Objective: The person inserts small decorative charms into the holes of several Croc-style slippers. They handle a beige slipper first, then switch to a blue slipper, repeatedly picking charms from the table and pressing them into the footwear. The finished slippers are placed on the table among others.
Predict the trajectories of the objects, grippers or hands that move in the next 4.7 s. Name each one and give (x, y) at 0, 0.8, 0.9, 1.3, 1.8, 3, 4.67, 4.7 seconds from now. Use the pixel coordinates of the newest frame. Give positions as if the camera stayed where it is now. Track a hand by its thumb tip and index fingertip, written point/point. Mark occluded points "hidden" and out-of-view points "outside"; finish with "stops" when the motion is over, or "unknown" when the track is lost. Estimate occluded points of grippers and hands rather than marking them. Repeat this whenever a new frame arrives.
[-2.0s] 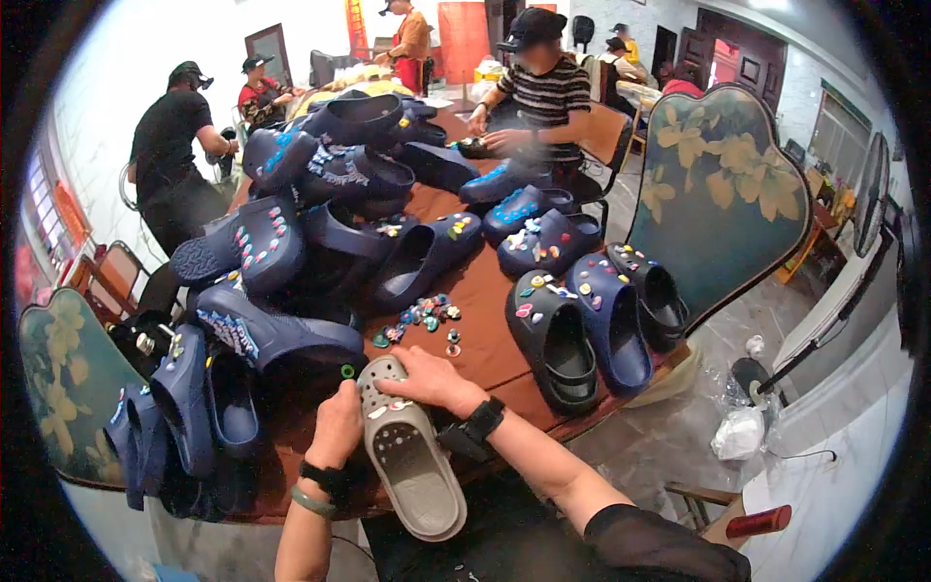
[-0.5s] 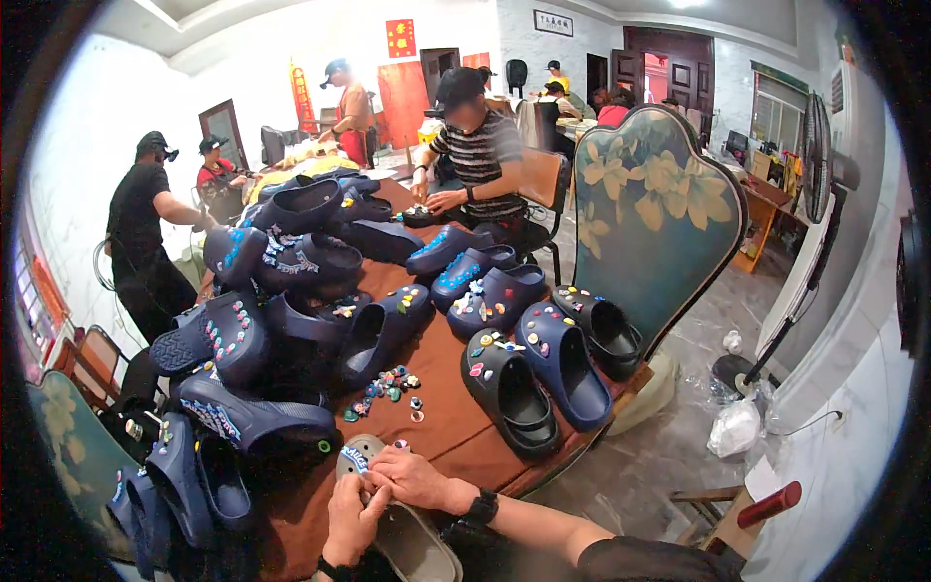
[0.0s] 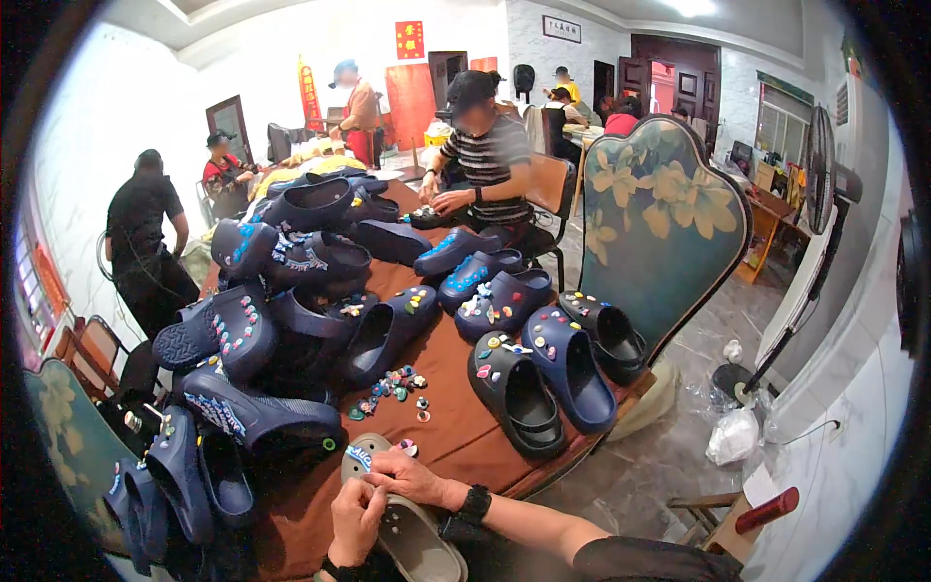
blue ALICE lettering charm: (359, 457) (358, 458) (365, 455) (363, 447) (370, 432) (397, 440) (407, 429) (407, 427)
left hand: (383, 489)/(373, 495) (402, 504)/(366, 503) (409, 499)/(378, 496) (359, 460)/(366, 471) (377, 440)/(366, 427) (379, 494)/(366, 478) (417, 517)/(373, 488) (417, 517)/(373, 488)
right hand: (368, 478)/(377, 483) (397, 443)/(407, 457) (408, 424)/(417, 436) (403, 419)/(403, 417) (419, 433)/(413, 427) (410, 444)/(402, 436) (421, 443)/(410, 427) (424, 437)/(413, 420)

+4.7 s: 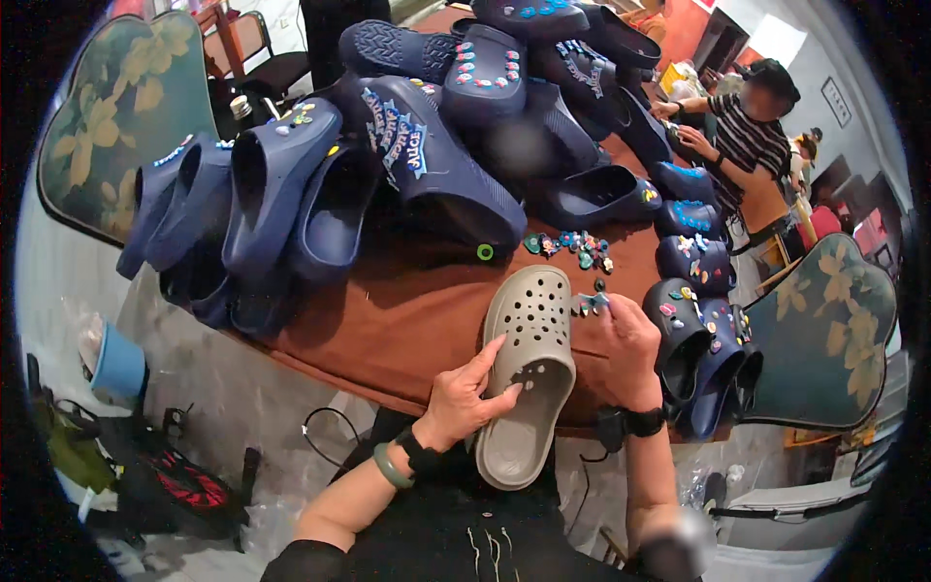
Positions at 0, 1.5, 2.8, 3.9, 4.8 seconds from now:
blue ALICE lettering charm: (591, 303) (565, 304) (569, 314) stops
left hand: (513, 391)/(499, 332) (520, 393)/(506, 333) (450, 333)/(477, 332) (536, 262)/(522, 251) (545, 255)/(534, 246)
right hand: (590, 324)/(598, 301) (572, 326)/(575, 309) (578, 291)/(574, 277) (559, 292)/(564, 286) (563, 293)/(568, 285)

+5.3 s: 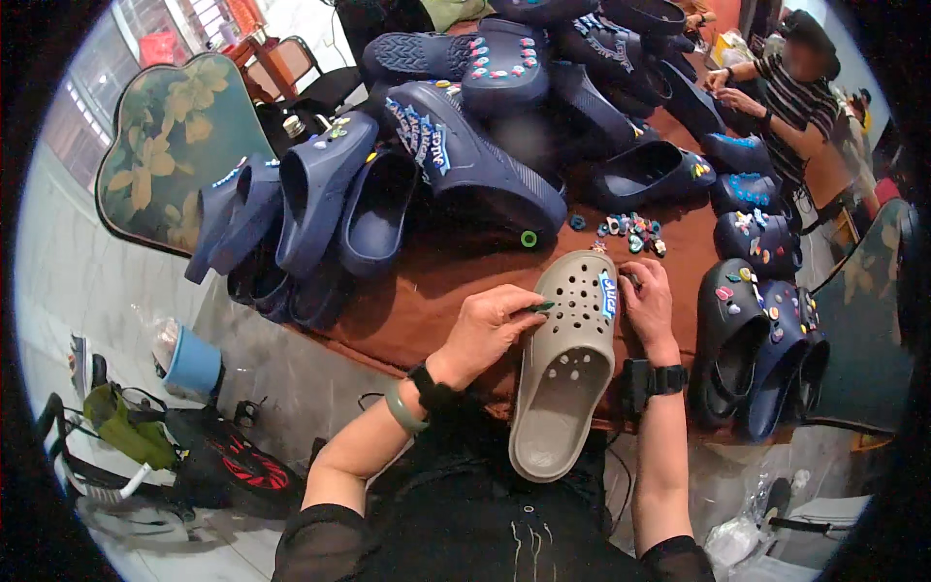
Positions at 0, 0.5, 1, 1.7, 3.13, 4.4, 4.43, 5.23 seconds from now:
beige slipper: (566, 364) (566, 364) (566, 364) (573, 383) (568, 387) (570, 384) stops
teal heart charm: (543, 306) (557, 315) (570, 353) (569, 342) (563, 343) (562, 345) (565, 344) (572, 344)
left hand: (538, 320)/(542, 297) (542, 328)/(559, 313) (559, 407)/(565, 348) (556, 359)/(568, 338) (561, 418)/(559, 339) (569, 410)/(551, 334) (570, 410)/(552, 335) (558, 350)/(575, 342)
right hand: (623, 279)/(625, 269) (620, 280)/(623, 269) (616, 279)/(619, 269) (591, 390)/(585, 346) (587, 378)/(577, 336) (593, 375)/(596, 354) (595, 375)/(596, 355) (615, 371)/(603, 342)

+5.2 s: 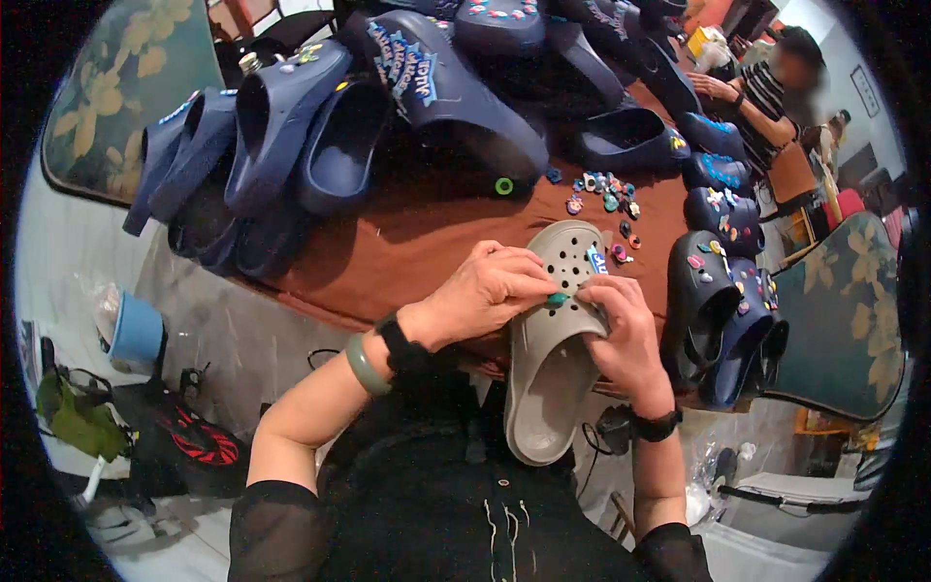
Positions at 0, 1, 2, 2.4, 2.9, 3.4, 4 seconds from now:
teal heart charm: (557, 298) (576, 286) (603, 278) stops
tan heart charm: (607, 237) (607, 237) (604, 239) (583, 247) (545, 262) stops
left hand: (536, 305)/(555, 297) (540, 308)/(541, 286) (595, 239)/(599, 235) (609, 225)/(607, 220) (549, 254)/(544, 258) (550, 257)/(542, 254) (547, 259)/(537, 226)
right hand: (593, 329)/(584, 298) (550, 332)/(557, 321) (616, 220)/(615, 223) (621, 214)/(619, 219) (619, 217)/(617, 222) (614, 221)/(613, 225) (613, 223)/(614, 227)

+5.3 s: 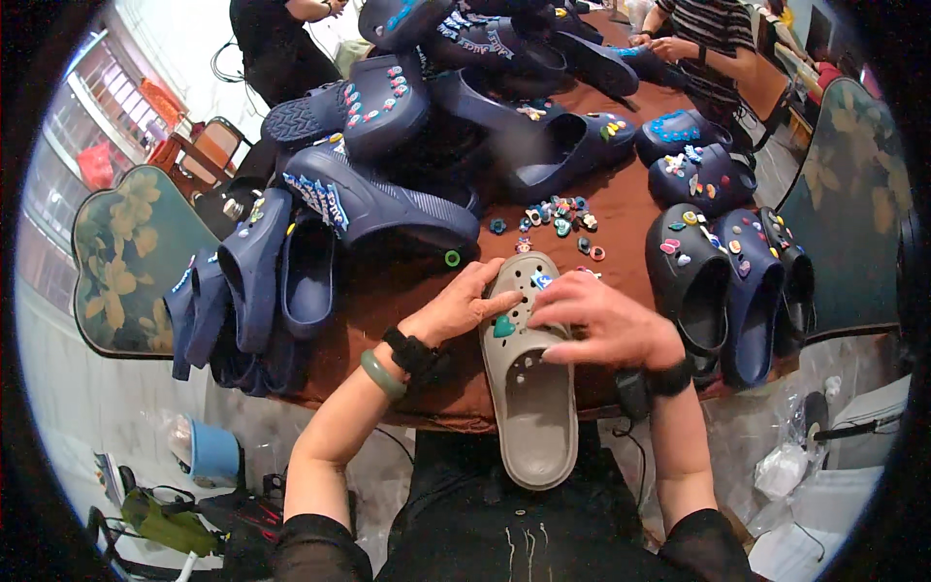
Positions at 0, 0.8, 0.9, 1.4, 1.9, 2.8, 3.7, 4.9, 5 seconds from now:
green and white cartoon charm: (583, 244) (582, 248) (582, 248) (581, 250) (551, 257) (533, 299) (531, 298) (535, 304) (535, 304)
small red-orange charm: (598, 253) (598, 253) (598, 253) (598, 253) (598, 253) (598, 253) (598, 253) (546, 270) (544, 272)
left hand: (520, 300)/(517, 271) (511, 300)/(506, 258) (510, 299)/(507, 258) (493, 302)/(492, 268) (519, 263)/(523, 249) (502, 328)/(518, 309) (522, 306)/(515, 292) (536, 274)/(535, 263) (541, 272)/(542, 267)
right hand: (555, 337)/(540, 315) (557, 250)/(557, 227) (557, 252)/(560, 233) (586, 256)/(589, 245) (558, 268)/(558, 255) (538, 280)/(538, 269) (539, 299)/(540, 294) (554, 277)/(557, 259) (547, 283)/(551, 264)

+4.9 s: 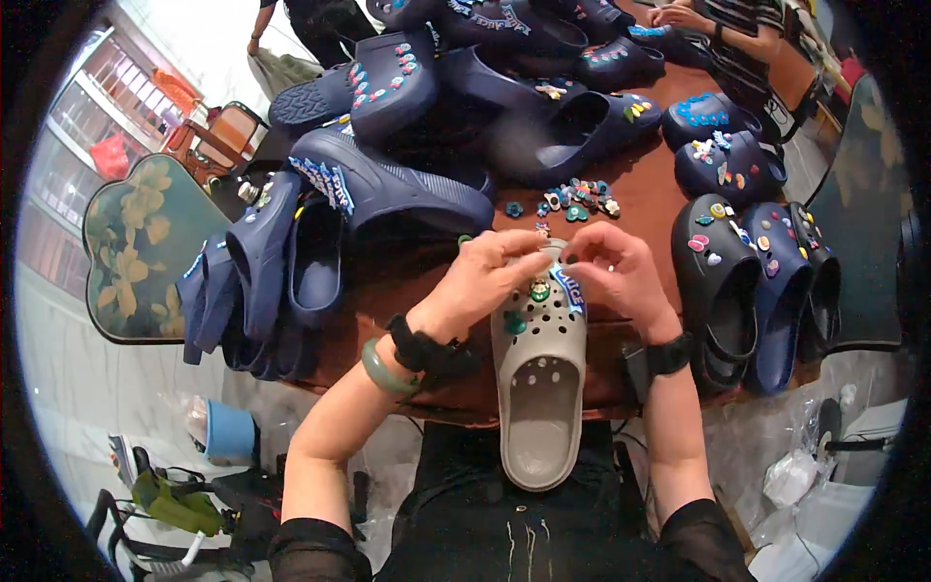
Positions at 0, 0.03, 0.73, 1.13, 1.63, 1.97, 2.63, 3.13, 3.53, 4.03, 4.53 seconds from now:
small red-orange charm: (561, 259) (559, 262) (553, 313) (554, 332) (563, 344) (562, 346) (560, 332) hidden hidden hidden hidden
left hand: (550, 264)/(550, 251) (555, 262)/(557, 256) (545, 326)/(550, 313) (533, 387)/(549, 341) (542, 393)/(558, 352) (542, 392)/(563, 356) (519, 367)/(562, 335) (556, 350)/(576, 321) (542, 344)/(560, 325) (543, 352)/(557, 343) (532, 380)/(547, 344)
right hand: (570, 266)/(574, 247) (562, 273)/(567, 253) (547, 285)/(550, 247) (553, 271)/(556, 242) (542, 304)/(542, 252) (544, 299)/(539, 252) (541, 277)/(541, 243) stops

